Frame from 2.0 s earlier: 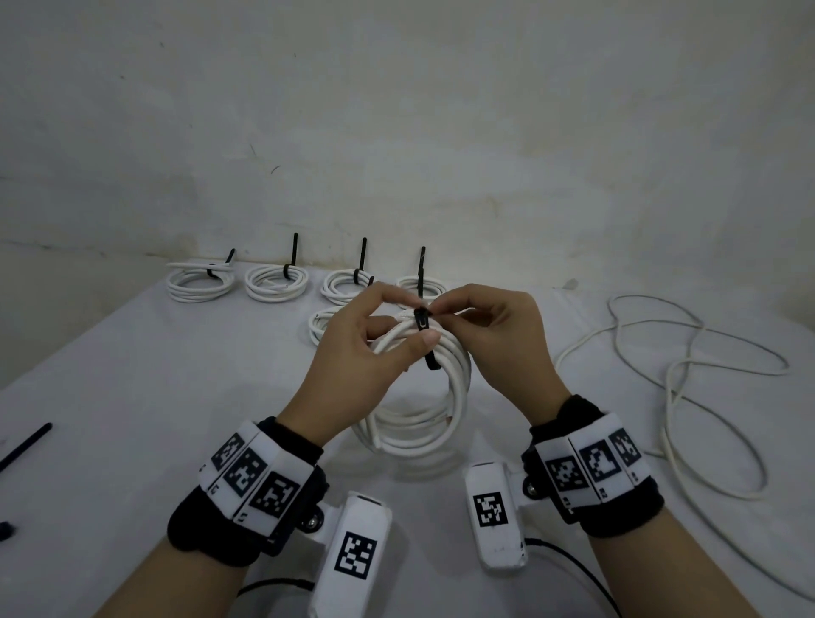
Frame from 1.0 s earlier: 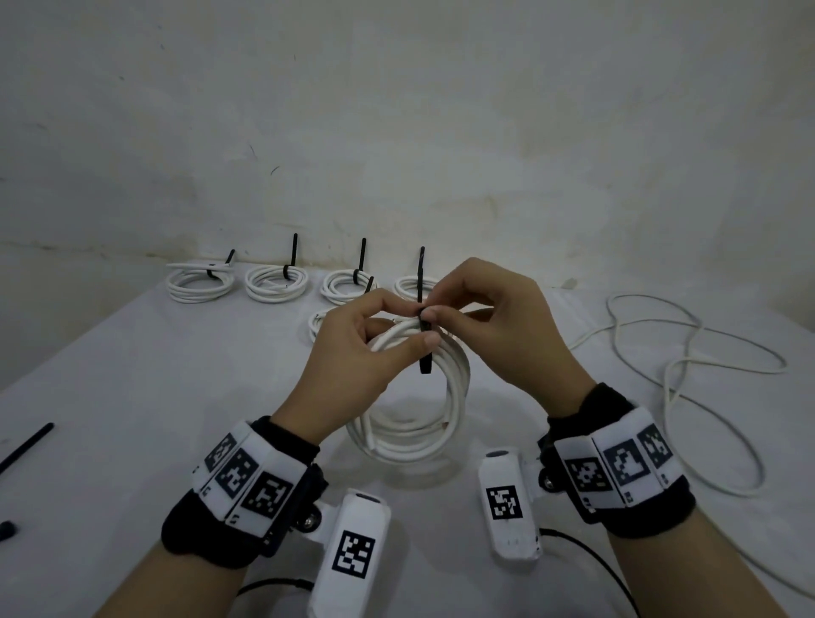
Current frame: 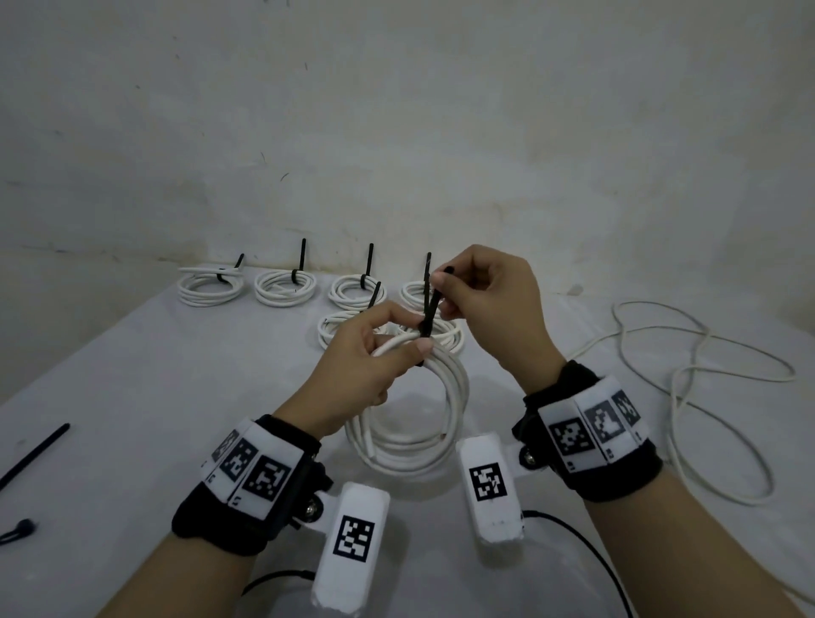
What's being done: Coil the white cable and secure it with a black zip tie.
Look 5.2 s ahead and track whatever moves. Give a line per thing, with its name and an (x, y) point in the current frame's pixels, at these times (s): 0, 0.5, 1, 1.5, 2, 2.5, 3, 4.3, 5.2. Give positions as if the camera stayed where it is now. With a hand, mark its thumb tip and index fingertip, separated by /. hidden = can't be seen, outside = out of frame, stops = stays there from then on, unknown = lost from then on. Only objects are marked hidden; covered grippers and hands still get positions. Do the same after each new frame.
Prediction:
white cable: (407, 405) (416, 339) (435, 336) (332, 304) (277, 333) (282, 335) (270, 336) (265, 329) (265, 329)
black zip tie: (432, 315) (405, 259) (433, 254) (329, 248) (278, 299) (278, 296) (278, 289) (280, 297) (280, 297)
white cable: (691, 385) (691, 385) (691, 385) (691, 385) (691, 385) (691, 385) (691, 385) outside (636, 337)
left hand: (426, 337)/(423, 329) (406, 302)/(400, 298) (418, 330)/(410, 304) (296, 289)/(309, 297) (246, 298)/(252, 326) (300, 339)/(283, 302) (291, 304)/(292, 292) (642, 389)/(635, 407) (338, 283)/(338, 321)
right hand: (434, 273)/(441, 280) (429, 306)/(431, 294) (451, 304)/(447, 302) (433, 375)/(425, 370) (425, 397)/(415, 393) (424, 394)/(415, 390) (428, 378)/(419, 379) (639, 453)/(654, 457) (506, 309)/(484, 289)

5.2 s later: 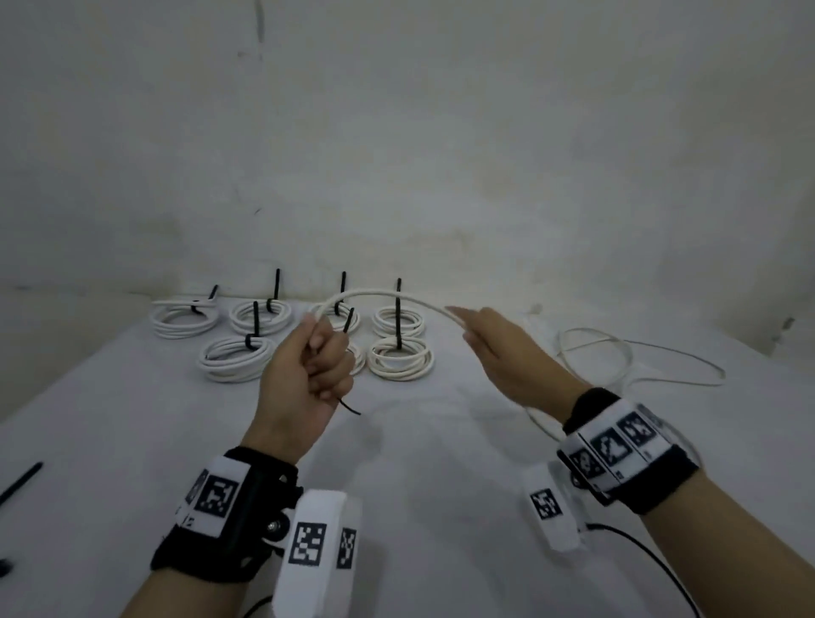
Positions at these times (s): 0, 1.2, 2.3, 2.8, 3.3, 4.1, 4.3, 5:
white cable: (560, 350) (416, 405) (370, 375) (402, 395) (343, 355) (390, 419) (397, 407) (398, 401)
left hand: (311, 313)/(313, 348) (379, 351)/(400, 386) (346, 338)/(356, 362) (359, 344)/(371, 384) (296, 322)/(303, 350) (374, 353)/(408, 383) (369, 352)/(381, 387) (379, 361)/(392, 364)
right hand: (465, 330)/(446, 313) (394, 354)/(401, 369) (385, 389)/(364, 393) (387, 333)/(405, 347) (461, 359)/(460, 356) (376, 415)/(380, 402) (394, 350)/(395, 342) (408, 364)/(385, 356)

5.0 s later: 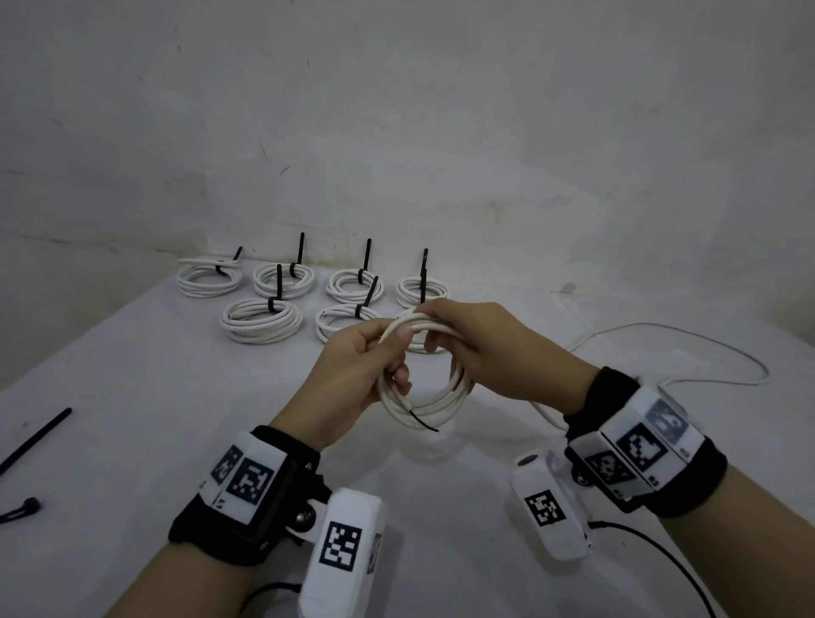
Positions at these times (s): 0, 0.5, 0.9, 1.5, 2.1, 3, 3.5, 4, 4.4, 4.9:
white cable: (424, 372) (419, 375) (428, 380) (377, 332) (389, 342) (412, 371) (416, 373) (409, 356) (364, 320) (397, 341)
left hand: (407, 329)/(420, 333) (405, 331)/(401, 340) (404, 316)/(413, 358) (328, 282)/(328, 320) (344, 290)/(362, 326) (417, 351)/(399, 349) (399, 335)/(408, 325) (374, 299)/(379, 330) (308, 281)/(318, 308) (354, 294)/(371, 330)
right hand: (437, 334)/(413, 325) (425, 342)/(415, 341) (428, 330)/(409, 319) (498, 336)/(488, 334) (440, 403)/(408, 411) (421, 355)/(398, 299) (440, 341)/(405, 317) (425, 319)/(404, 296) (519, 341)/(504, 335) (432, 412)/(417, 416)

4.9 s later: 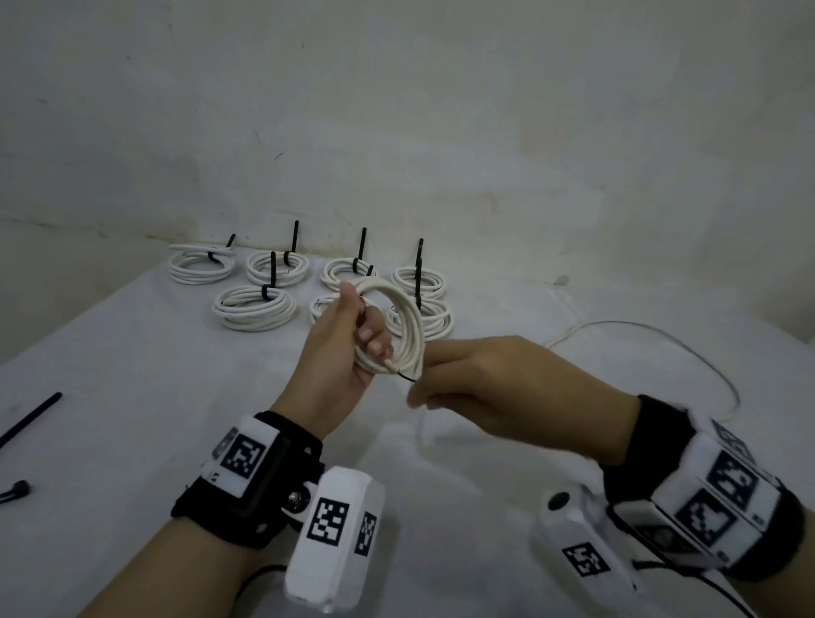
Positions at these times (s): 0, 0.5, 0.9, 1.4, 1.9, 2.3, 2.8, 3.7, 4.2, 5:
white cable: (392, 326) (428, 366) (419, 362) (426, 354) (442, 356) (473, 325) (517, 317) (464, 353) (445, 369) (438, 370)
left hand: (350, 280)/(366, 316) (392, 296)/(418, 341) (419, 324)/(413, 340) (411, 315)/(415, 301) (386, 289)/(439, 320) (503, 384)/(515, 379) (477, 334)/(490, 321) (450, 312)/(455, 272) (451, 335)/(441, 278) (438, 312)/(421, 345)
right hand: (427, 396)/(412, 401) (391, 339)/(418, 319) (393, 313)/(421, 299) (439, 312)/(417, 324) (482, 271)/(489, 325) (555, 257)/(546, 311) (577, 259)/(576, 309) (492, 290)/(503, 333) (459, 306)/(447, 305) (474, 320)/(471, 346)

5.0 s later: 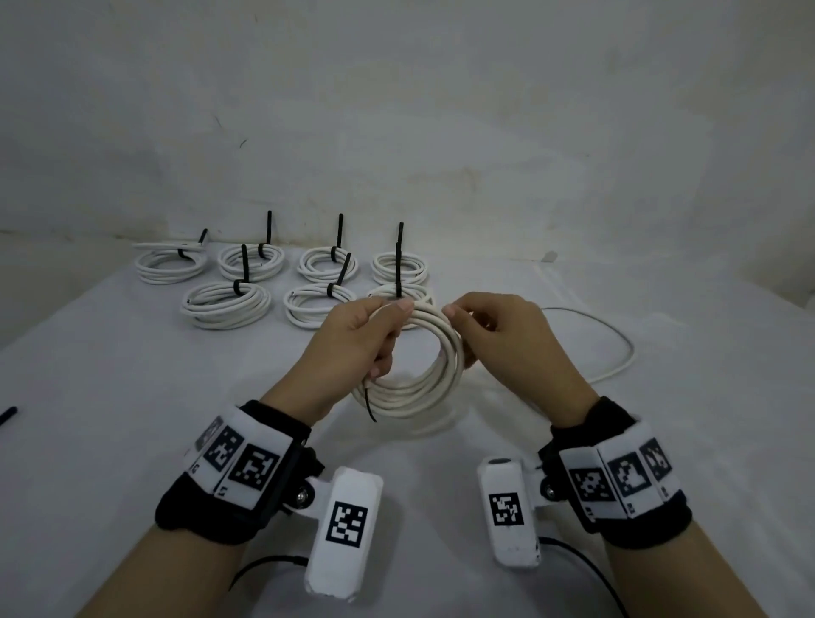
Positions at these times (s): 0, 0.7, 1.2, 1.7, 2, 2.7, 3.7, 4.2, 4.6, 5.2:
white cable: (410, 359) (414, 320) (415, 337) (353, 285) (367, 303) (419, 360) (364, 295) (343, 286) (383, 311) (419, 358)
left hand: (406, 298)/(389, 334) (365, 263)/(382, 303) (392, 283)/(429, 300) (296, 254)/(335, 256) (319, 261)/(359, 269) (403, 289)/(441, 307) (305, 246)/(330, 269) (263, 241)/(318, 255) (347, 257)/(370, 282) (397, 274)/(409, 329)
right hand: (446, 304)/(445, 332) (425, 305)/(431, 261) (439, 296)/(423, 280) (489, 328)/(482, 321) (428, 370)/(404, 369) (432, 343)/(422, 345) (514, 315)/(485, 297) (512, 333)/(477, 323) (444, 364)/(413, 372) (400, 312)/(415, 302)

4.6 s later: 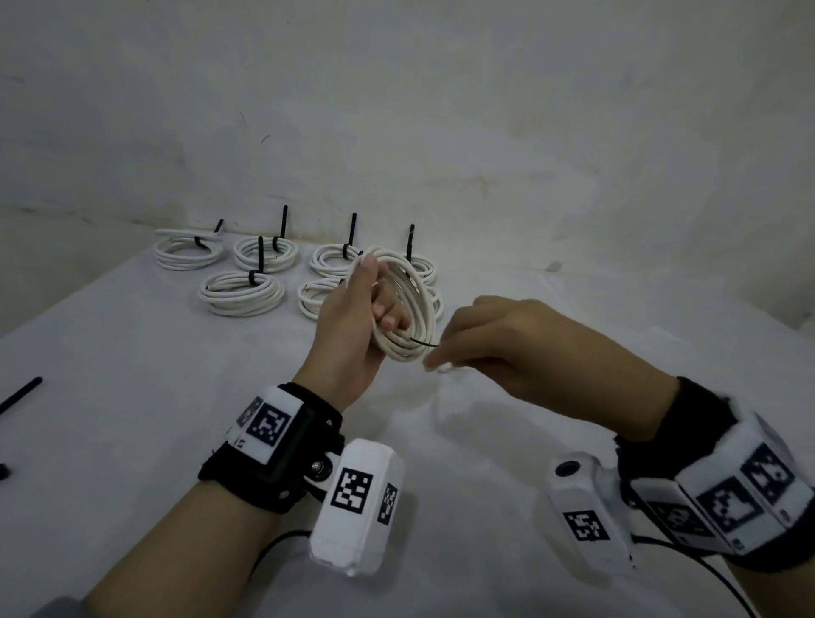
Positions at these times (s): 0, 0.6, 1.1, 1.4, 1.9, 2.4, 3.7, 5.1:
white cable: (401, 306) (433, 351) (433, 347) (429, 334) (425, 338) (406, 318) (415, 320) (423, 319)
left hand: (369, 253)/(390, 278) (417, 271)/(425, 323) (423, 318)/(404, 323) (429, 305)/(430, 306) (410, 279)/(420, 301) (370, 254)/(389, 290) (383, 261)/(396, 295) (413, 284)/(423, 283)
right hand: (457, 358)/(427, 364) (418, 307)/(432, 299) (445, 275)/(432, 262) (446, 302)/(427, 259) (445, 308)/(423, 275) (458, 318)/(450, 317) (458, 305)/(457, 297) (438, 304)/(455, 284)

